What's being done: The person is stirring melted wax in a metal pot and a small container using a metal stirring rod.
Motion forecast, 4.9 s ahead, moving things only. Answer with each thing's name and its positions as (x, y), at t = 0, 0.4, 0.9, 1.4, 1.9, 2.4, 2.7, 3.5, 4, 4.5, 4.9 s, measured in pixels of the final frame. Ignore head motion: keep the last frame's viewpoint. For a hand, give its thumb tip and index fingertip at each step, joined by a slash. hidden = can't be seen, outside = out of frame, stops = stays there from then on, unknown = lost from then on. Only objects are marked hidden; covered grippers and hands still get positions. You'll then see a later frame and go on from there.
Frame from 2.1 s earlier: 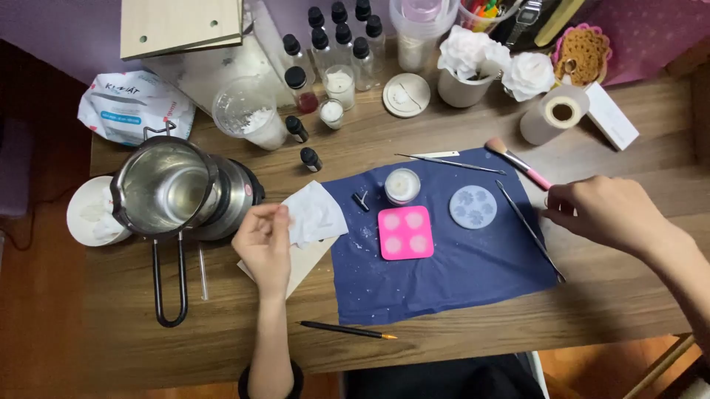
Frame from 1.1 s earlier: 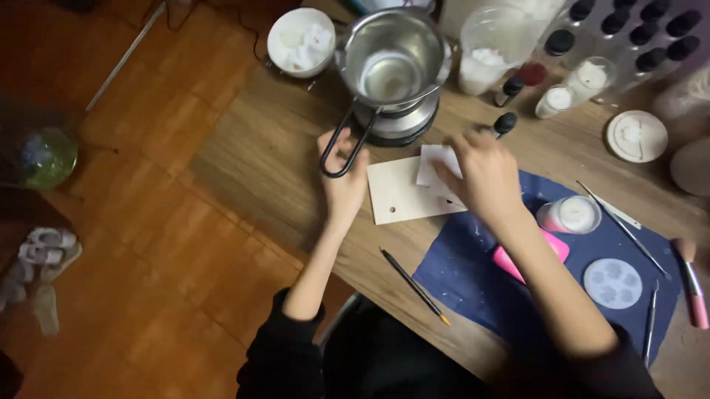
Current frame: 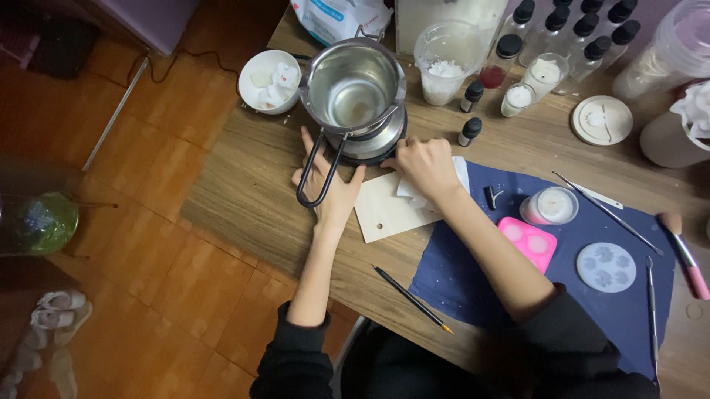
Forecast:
metal stirring rod: (652, 321) (652, 321) (652, 321) (647, 318) outside (568, 211) (526, 187) (406, 115) (394, 117) stops
left hand: (362, 170)/(302, 130) (359, 175)/(313, 137) (429, 200)/(427, 217) (461, 185)/(452, 200) (402, 163)/(404, 193) (460, 244)/(478, 254) (442, 246)/(453, 241) (339, 170)/(309, 142) (343, 174)/(318, 152) (345, 176)/(320, 155) (347, 178)/(324, 157)
right hand: (391, 163)/(408, 153) (385, 166)/(402, 152) (466, 258)/(473, 258) (638, 322)/(660, 327) (704, 324)/(709, 340) (557, 218)/(573, 209) (515, 191)/(539, 185) (396, 126)/(387, 116) (386, 121)/(383, 129) (395, 121)/(386, 127) (397, 124)/(397, 135)

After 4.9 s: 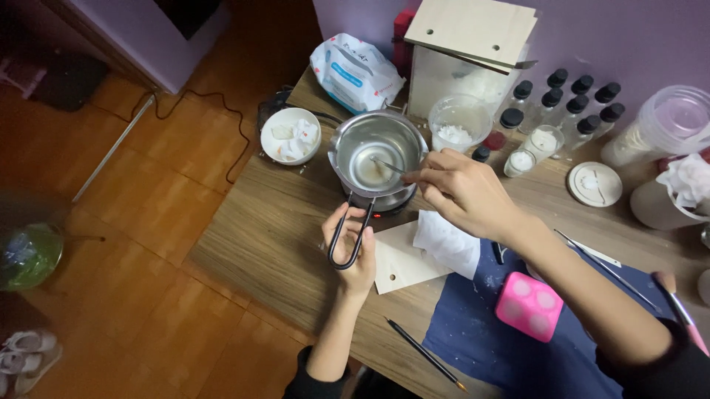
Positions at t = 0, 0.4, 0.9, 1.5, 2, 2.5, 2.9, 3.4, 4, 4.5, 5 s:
metal stirring rod: (422, 180) (419, 162) (426, 145) (421, 122) (421, 132) (447, 141) (431, 149) (427, 135) (430, 141) (455, 122) (474, 121)
left hand: (366, 227)/(345, 206) (360, 226)/(338, 206) (367, 229)/(334, 202) (362, 232)/(338, 206) (365, 233)/(340, 208) (360, 236)/(331, 210) (363, 236)/(337, 209) (364, 235)/(336, 207) (369, 231)/(334, 208) (326, 165)/(328, 163) (350, 132)/(363, 133)
right hand: (423, 183)/(420, 192) (428, 165)/(416, 164) (431, 146)/(422, 142) (421, 126)/(413, 131) (421, 142)/(417, 146) (428, 157)/(427, 161) (420, 156)/(420, 160) (434, 132)/(427, 140) (449, 131)/(434, 142) (480, 112)/(458, 120) (488, 114)/(465, 119)

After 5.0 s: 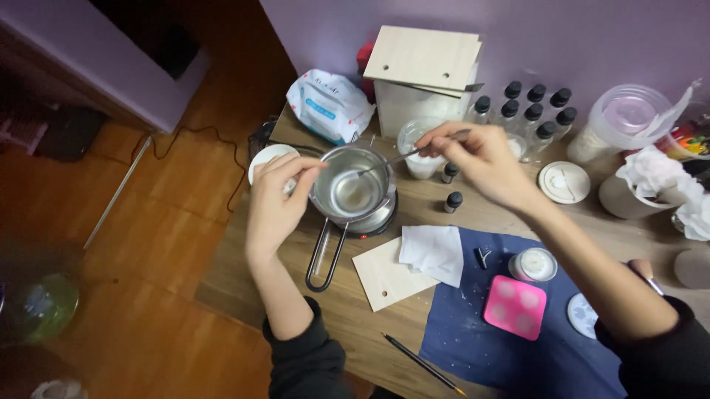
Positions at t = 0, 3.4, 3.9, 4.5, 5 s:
metal stirring rod: (415, 152) (395, 165) stops
right hand: (435, 139)/(417, 145) (412, 157)/(401, 163) stops

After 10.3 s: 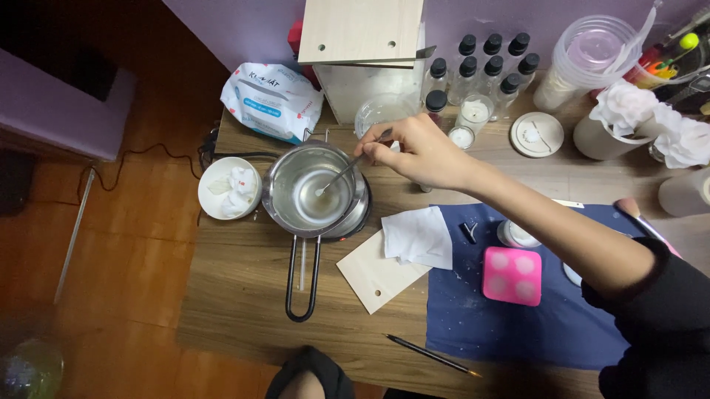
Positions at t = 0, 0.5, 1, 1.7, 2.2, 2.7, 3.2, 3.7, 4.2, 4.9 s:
metal stirring rod: (356, 162) (357, 165) (355, 164) (355, 171) (343, 192) (353, 195) (356, 193) (352, 193) (348, 192) (374, 181)
right hand: (366, 143)/(360, 157) (368, 148)/(361, 159) (365, 151)/(358, 160) (365, 162)/(360, 167) (354, 191)/(350, 195) (369, 191)/(361, 197) (367, 193)/(359, 197) (364, 193)/(357, 196) (367, 190)/(357, 194) (405, 173)/(390, 179)

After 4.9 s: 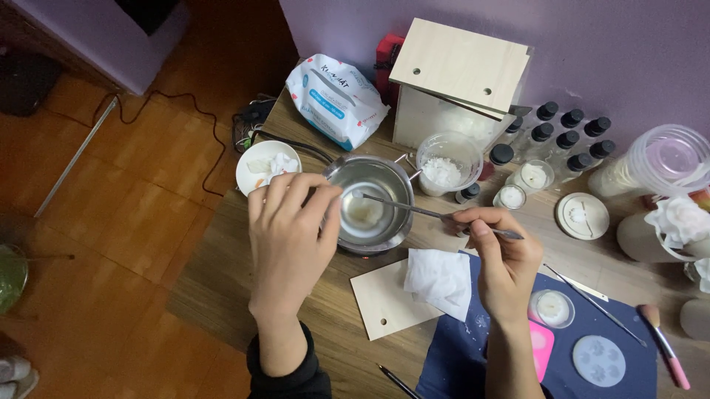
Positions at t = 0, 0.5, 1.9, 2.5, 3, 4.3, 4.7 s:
metal stirring rod: (442, 216) (442, 218) (447, 224) (453, 225) (453, 225) (469, 219) (473, 227)
left hand: (332, 201)/(340, 198) (361, 207)/(365, 197) (368, 211)/(369, 196) (367, 205)/(371, 201) (368, 202)/(366, 204) (361, 188)/(361, 187) (390, 215)/(392, 204)
right hand: (478, 219)/(458, 219) (477, 220)/(457, 220) (485, 228)/(465, 226) (495, 229)/(475, 229) (495, 231)/(477, 232) (512, 225)/(492, 226) (519, 231)/(498, 232)

